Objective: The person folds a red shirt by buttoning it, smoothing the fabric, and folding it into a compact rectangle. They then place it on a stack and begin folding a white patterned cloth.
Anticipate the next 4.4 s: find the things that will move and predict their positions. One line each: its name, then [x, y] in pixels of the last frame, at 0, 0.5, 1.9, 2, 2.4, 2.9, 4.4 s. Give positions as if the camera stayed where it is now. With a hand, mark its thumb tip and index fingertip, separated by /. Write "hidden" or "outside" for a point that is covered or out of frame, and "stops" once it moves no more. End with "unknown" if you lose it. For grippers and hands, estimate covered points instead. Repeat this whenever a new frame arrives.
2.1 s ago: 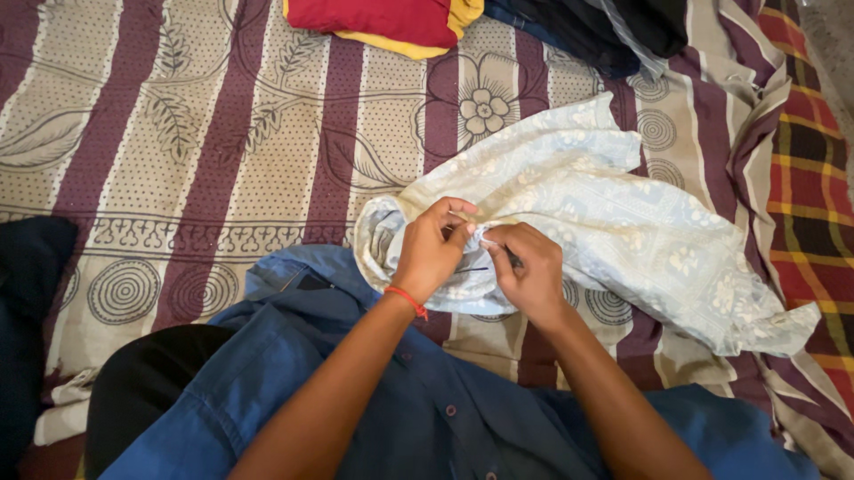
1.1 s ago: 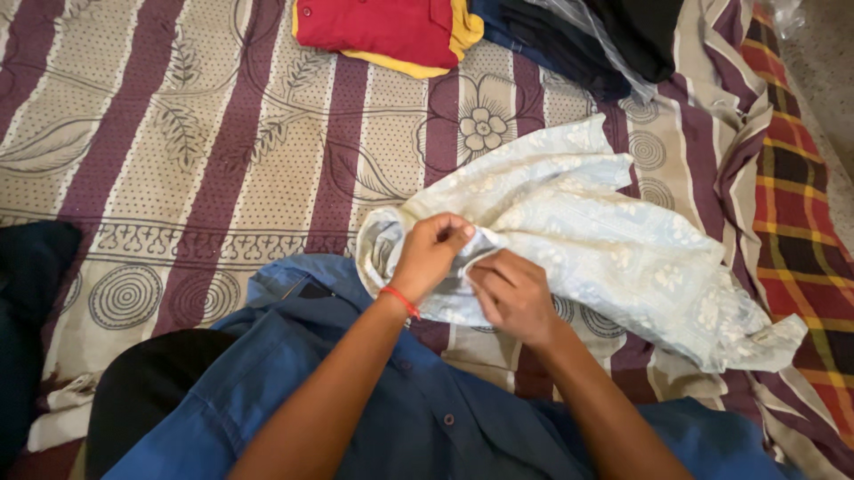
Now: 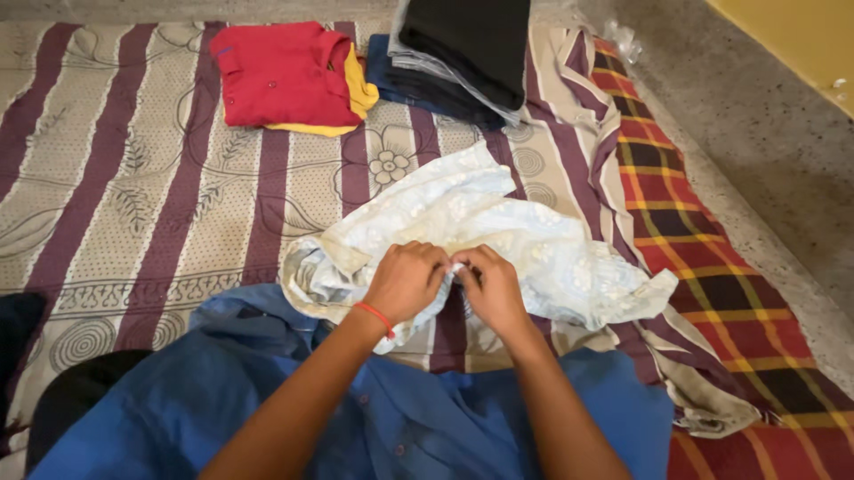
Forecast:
left hand: [445, 270]/[445, 269] [442, 246]/[438, 247] [453, 219]/[451, 206] [474, 237]/[480, 217] [484, 232]/[481, 236] [487, 227]/[485, 235] [471, 204]/[470, 204]
right hand: [460, 269]/[456, 261] [449, 259]/[456, 252] [497, 248]/[503, 239] [497, 249]/[497, 238] [491, 249]/[501, 245] [498, 240]/[501, 239] [481, 254]/[497, 266]

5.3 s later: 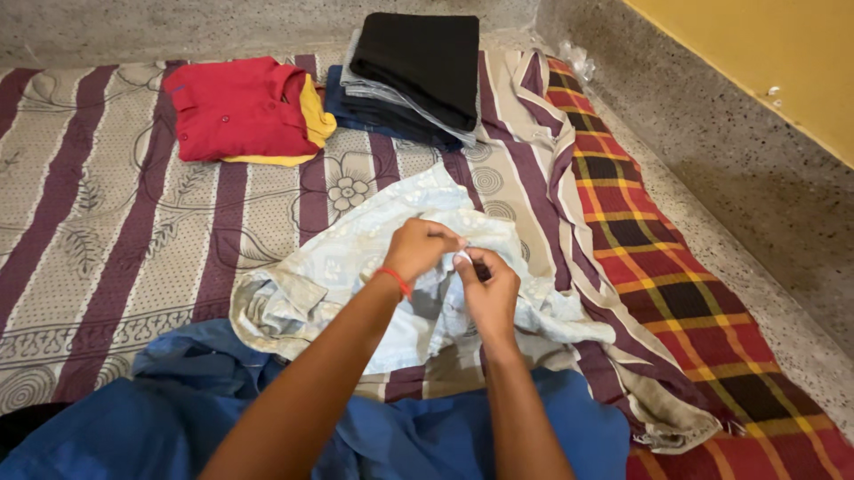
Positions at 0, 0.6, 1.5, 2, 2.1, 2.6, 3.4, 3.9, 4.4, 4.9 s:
white patterned shirt: [420, 273] [421, 274] [416, 272] [411, 272] [413, 276] [413, 270] [407, 269] [406, 273] [408, 274] [400, 269]
left hand: [457, 245]/[459, 244] [453, 243]/[459, 244] [439, 246]/[440, 252] [420, 214]/[421, 213] [425, 215]/[427, 213] [461, 248]/[461, 226] [455, 242]/[458, 246] [425, 215]/[424, 213] [442, 220]/[436, 211] [463, 240]/[460, 246]
right hand: [459, 257]/[463, 253] [464, 261]/[465, 253] [451, 261]/[452, 255] [417, 290]/[434, 312] [440, 269]/[458, 287] [474, 263]/[480, 263] [470, 260]/[471, 254] [436, 306]/[439, 309] [480, 264]/[486, 259] [467, 258]/[476, 247]

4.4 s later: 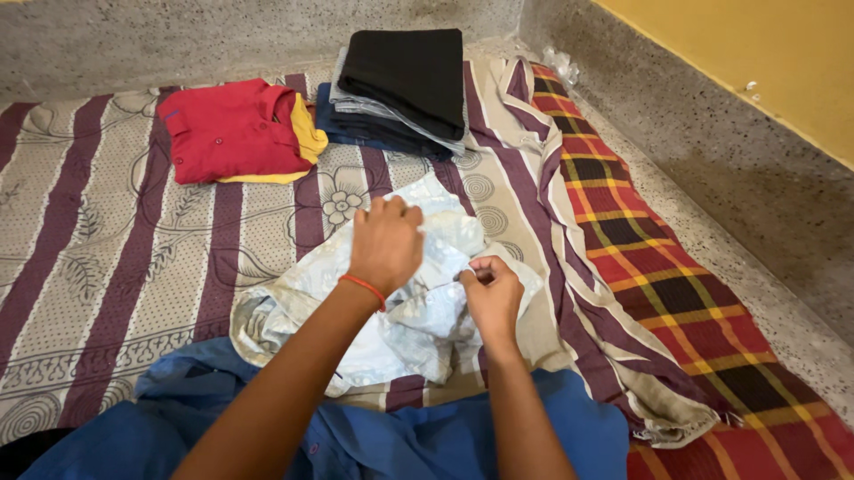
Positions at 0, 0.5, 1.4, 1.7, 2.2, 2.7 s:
left hand: [423, 231]/[418, 223] [447, 250]/[445, 256] [445, 245]/[449, 251] [412, 221]/[407, 219] [463, 297]/[463, 268] [368, 298]/[369, 237]
right hand: [466, 272]/[472, 267] [452, 268]/[460, 256] [445, 266]/[445, 262] [447, 318]/[463, 327] [480, 275]/[476, 256] [486, 290]/[502, 274]

